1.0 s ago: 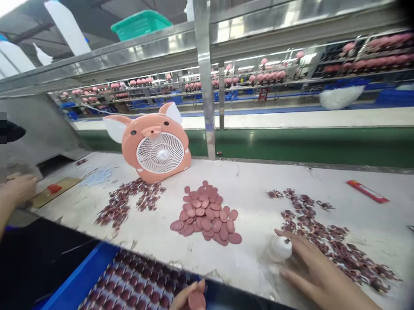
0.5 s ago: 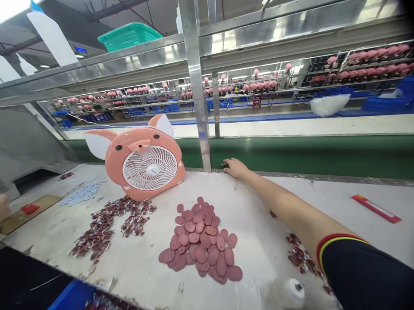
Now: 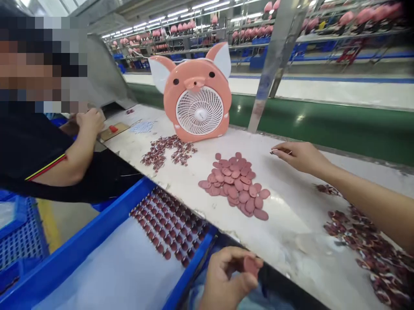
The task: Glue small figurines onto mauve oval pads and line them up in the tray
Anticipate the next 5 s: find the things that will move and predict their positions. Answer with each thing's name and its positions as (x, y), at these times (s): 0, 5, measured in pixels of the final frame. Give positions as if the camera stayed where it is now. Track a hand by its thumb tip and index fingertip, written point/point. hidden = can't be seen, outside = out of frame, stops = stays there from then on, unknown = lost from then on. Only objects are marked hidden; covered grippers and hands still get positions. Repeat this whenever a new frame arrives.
mauve oval pad: (251, 266) (278, 287)
small brown and white figurine: (274, 152) (283, 197)
left hand: (254, 281)/(251, 261) (283, 295)/(273, 269)

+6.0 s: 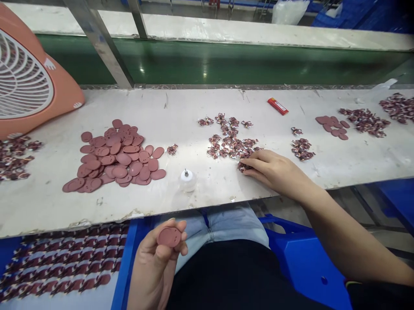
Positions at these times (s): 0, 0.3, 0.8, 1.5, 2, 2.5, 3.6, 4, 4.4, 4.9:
mauve oval pad: (169, 237) (181, 232) (186, 249) (182, 263) (182, 268) (185, 259) (186, 255) (186, 240) (186, 240) (183, 244)
small brown and white figurine: (242, 166) (255, 169) (206, 236) (200, 244) (198, 250) (193, 255) (195, 265) (191, 249) (190, 248) (189, 252)
left hand: (169, 238)/(169, 222) (181, 234)/(184, 218) (182, 249)/(196, 249) (174, 271)/(197, 245) (176, 281)/(196, 253) (177, 262)/(194, 257) (180, 257)/(197, 262) (177, 244)/(196, 241) (179, 241)/(193, 241) (181, 241)/(194, 246)
right hand: (246, 170)/(239, 163) (254, 171)/(251, 169) (212, 239)/(202, 234) (204, 247)/(199, 243) (202, 260)/(198, 253) (202, 261)/(199, 258) (205, 264)/(199, 265) (200, 243)/(190, 255) (198, 248)/(194, 258) (199, 252)/(189, 260)

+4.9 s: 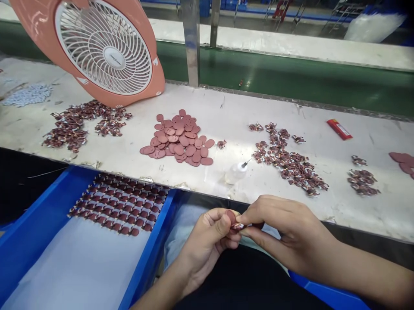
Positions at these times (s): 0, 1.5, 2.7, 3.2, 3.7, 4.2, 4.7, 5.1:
mauve oval pad: (230, 219) (223, 210) (208, 204) (217, 219) (221, 203) (198, 201) (120, 241) (138, 241)
small brown and white figurine: (237, 226) (233, 218) (210, 207) (220, 220) (221, 216) (190, 209) (115, 244) (132, 246)
left hand: (233, 214)/(236, 225) (221, 211)/(227, 208) (198, 198)/(217, 200) (207, 210)/(220, 227) (202, 214)/(212, 202) (196, 208)/(193, 212) (124, 240)/(122, 243) (138, 243)/(141, 243)

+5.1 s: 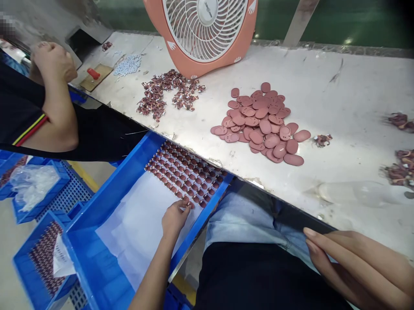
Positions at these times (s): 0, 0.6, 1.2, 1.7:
clear glue bottle with needle tip: (359, 194) (359, 194) (360, 190) outside
left hand: (189, 207)/(189, 207) (191, 204)/(187, 204) (247, 176)/(255, 167) (299, 162)/(298, 156)
right hand: (311, 241)/(306, 237) (319, 239)/(319, 240) (325, 199)/(348, 174) (390, 229)/(385, 209)

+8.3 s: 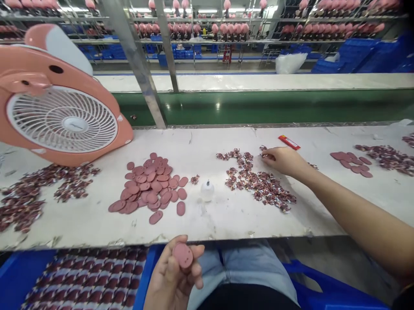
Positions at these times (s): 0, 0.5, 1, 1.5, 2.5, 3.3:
mauve oval pad: (183, 255) (205, 271) (212, 294) (210, 290) (209, 287) (207, 284)
small brown and white figurine: (266, 156) (238, 231) (222, 277) (216, 286) (214, 288) (212, 290)
left hand: (181, 255)/(183, 241) (199, 265)/(207, 253) (204, 284)/(218, 273) (205, 279)/(219, 273) (205, 274)/(216, 272) (204, 272)/(216, 268)
right hand: (258, 157)/(262, 157) (241, 236)/(238, 227) (227, 287)/(222, 283) (226, 287)/(218, 291) (222, 285)/(221, 303) (223, 287)/(217, 303)

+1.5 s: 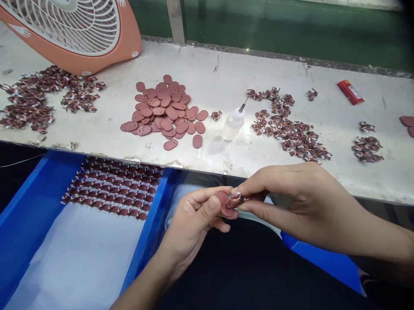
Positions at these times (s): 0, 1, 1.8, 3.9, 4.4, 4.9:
mauve oval pad: (224, 204) (223, 202) (221, 200) hidden (176, 159) (184, 182)
small brown and white figurine: (234, 201) (230, 203) (227, 204) hidden (178, 160) (183, 180)
small brown and white figurine: outside outside outside outside (270, 34) (298, 87)
right hand: (245, 203)/(237, 204) (241, 201)/(237, 213) (241, 203)/(234, 213) (301, 3)/(299, 16) (274, 27)/(278, 46) (243, 165)/(238, 165)

